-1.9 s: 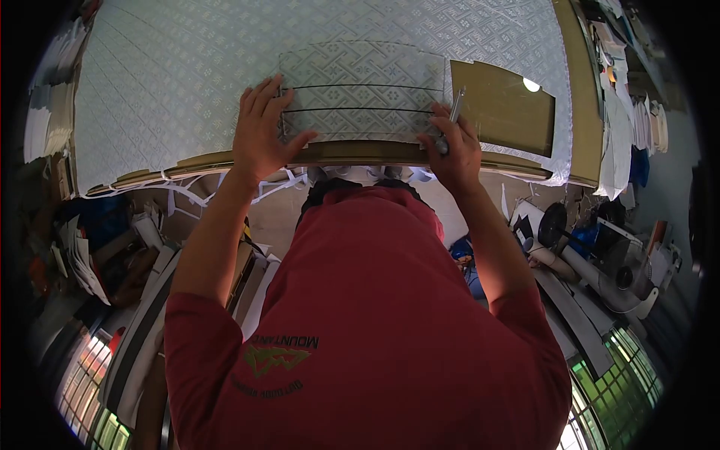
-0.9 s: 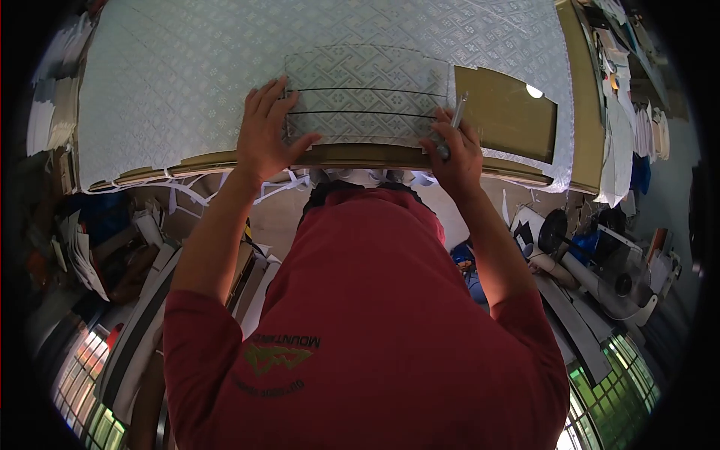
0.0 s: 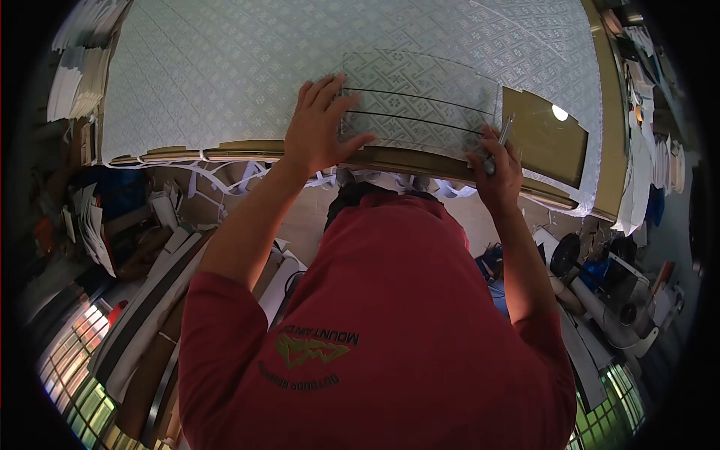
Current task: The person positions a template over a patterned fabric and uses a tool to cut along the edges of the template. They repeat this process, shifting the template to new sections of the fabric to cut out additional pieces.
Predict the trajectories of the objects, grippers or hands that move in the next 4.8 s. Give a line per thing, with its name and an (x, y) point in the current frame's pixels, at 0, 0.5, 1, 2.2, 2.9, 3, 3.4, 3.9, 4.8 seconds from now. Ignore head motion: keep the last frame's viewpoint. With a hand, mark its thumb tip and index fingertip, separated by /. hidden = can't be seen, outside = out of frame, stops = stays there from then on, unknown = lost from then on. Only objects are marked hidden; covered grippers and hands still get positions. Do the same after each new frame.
metal cutting tool with gray handle: (499, 143) (501, 142) (500, 143) (520, 166) (515, 163) (516, 162) (514, 163) (498, 160) (465, 192)
left hand: (367, 137)/(355, 95) (368, 135)/(358, 99) (376, 111)/(397, 94) (405, 103)/(466, 130) (385, 114)/(465, 134) (385, 114)/(465, 134) (387, 113)/(466, 134) (402, 107)/(470, 134) (398, 112)/(464, 136)
right hand: (471, 154)/(483, 143) (472, 154)/(485, 143) (473, 153)/(486, 143) (506, 176)/(510, 163) (512, 169)/(512, 159) (512, 167)/(511, 158) (509, 166)/(509, 160) (488, 163)/(489, 158) (456, 197)/(458, 183)

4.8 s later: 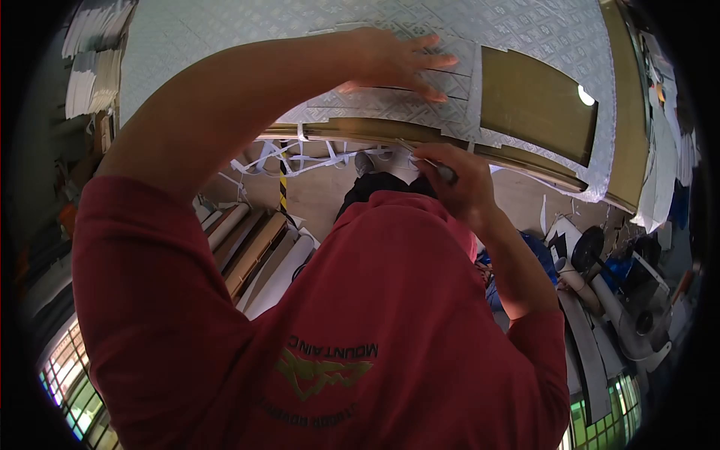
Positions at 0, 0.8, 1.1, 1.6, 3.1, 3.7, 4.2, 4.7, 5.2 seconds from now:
metal cutting tool with gray handle: (428, 160) (487, 146) (483, 140) (484, 112) (488, 36) (491, 43) (469, 48) (461, 50) (475, 24)
left hand: (359, 81)/(437, 102) (349, 78)/(436, 100) (346, 74)/(438, 101) (361, 83)/(433, 101) (392, 72)/(435, 98) (399, 77)/(439, 98) (408, 86)/(441, 97) stops
right hand: (418, 166)/(418, 150) (482, 138)/(489, 137) (478, 133)/(484, 135) (475, 106)/(484, 108) (482, 39)/(482, 37) (477, 46)/(482, 39) (461, 42)/(470, 42) (454, 49)/(464, 47) (464, 26)/(465, 21)

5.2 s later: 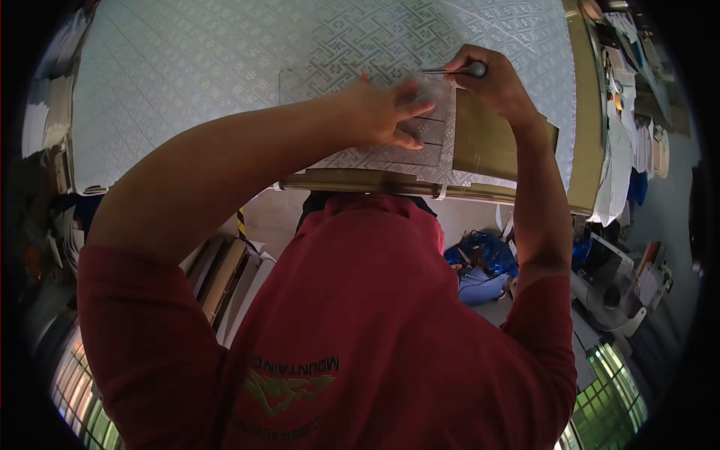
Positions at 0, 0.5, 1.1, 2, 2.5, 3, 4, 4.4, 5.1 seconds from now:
metal cutting tool with gray handle: (456, 71) (421, 60) (335, 50) (303, 32) (320, 46) (298, 56) (266, 82) (262, 137) (481, 76)
left hand: (386, 137)/(412, 143) (383, 135)/(417, 139) (411, 153)/(432, 110) (411, 152)/(431, 120) (410, 142)/(435, 111) (412, 145)/(427, 110) (410, 157)/(431, 127) (411, 160)/(431, 126) (279, 127)/(266, 102)
right hand: (445, 73)/(446, 66) (413, 65)/(412, 58) (330, 58)/(328, 50) (313, 39)/(308, 35) (316, 55)/(312, 48) (290, 64)/(289, 56) (277, 92)/(265, 96) (278, 145)/(268, 144) (467, 85)/(464, 81)

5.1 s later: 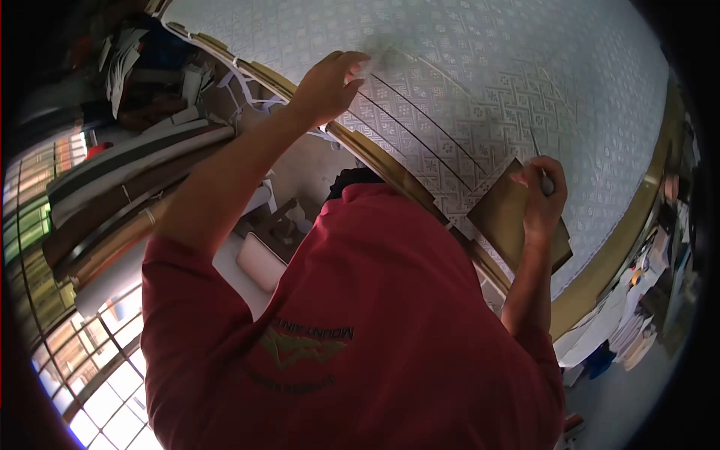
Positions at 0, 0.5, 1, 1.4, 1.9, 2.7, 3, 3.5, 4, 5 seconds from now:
clear template with two black lines: (417, 130) (431, 129) (318, 43) (313, 40) (314, 39) (321, 38) stops
metal cutting tool with gray handle: (541, 163) (499, 180) (422, 142) (412, 118) (423, 117) (429, 110) (395, 97) (425, 113) (675, 212) (504, 101)
cut piece of patterned fabric: (421, 134) (421, 134) (421, 134) (421, 134) (421, 134) (421, 134) (430, 121) (429, 105) (680, 140) (573, 99)
left hand: (361, 85)/(366, 59) (429, 132)/(449, 102) (312, 37)/(320, 19) (311, 30)/(314, 14) (304, 28)/(307, 18) (307, 32)/(312, 17) stops
right hand: (526, 162)/(526, 157) (484, 176)/(489, 166) (403, 146)/(409, 128) (388, 139)/(400, 111) (394, 147)/(395, 120) (391, 144)/(404, 115) (372, 131)/(375, 99) (402, 135)/(399, 110) (670, 169)/(685, 180) (472, 102)/(483, 95)

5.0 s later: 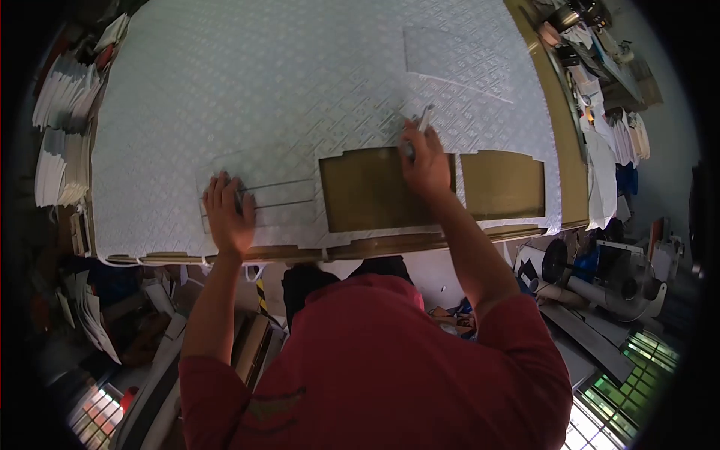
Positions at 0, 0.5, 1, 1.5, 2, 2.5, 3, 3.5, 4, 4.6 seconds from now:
clear template with two black lines: (258, 191) (248, 203) (253, 202) stops
metal cutting tool with gray handle: (421, 127) (343, 217) (325, 225) (326, 229) (329, 229) (345, 228) (378, 231) (319, 214) stops
left hand: (246, 196)/(235, 180) (227, 226)/(214, 204) (220, 238)/(204, 213) stops
right hand: (401, 148)/(405, 137) (331, 223)/(329, 215) (325, 243)/(310, 230) (323, 242)/(310, 232) (325, 241)/(313, 232) (333, 234)/(326, 225) (366, 238)/(362, 227) (306, 238)/(302, 224) stops

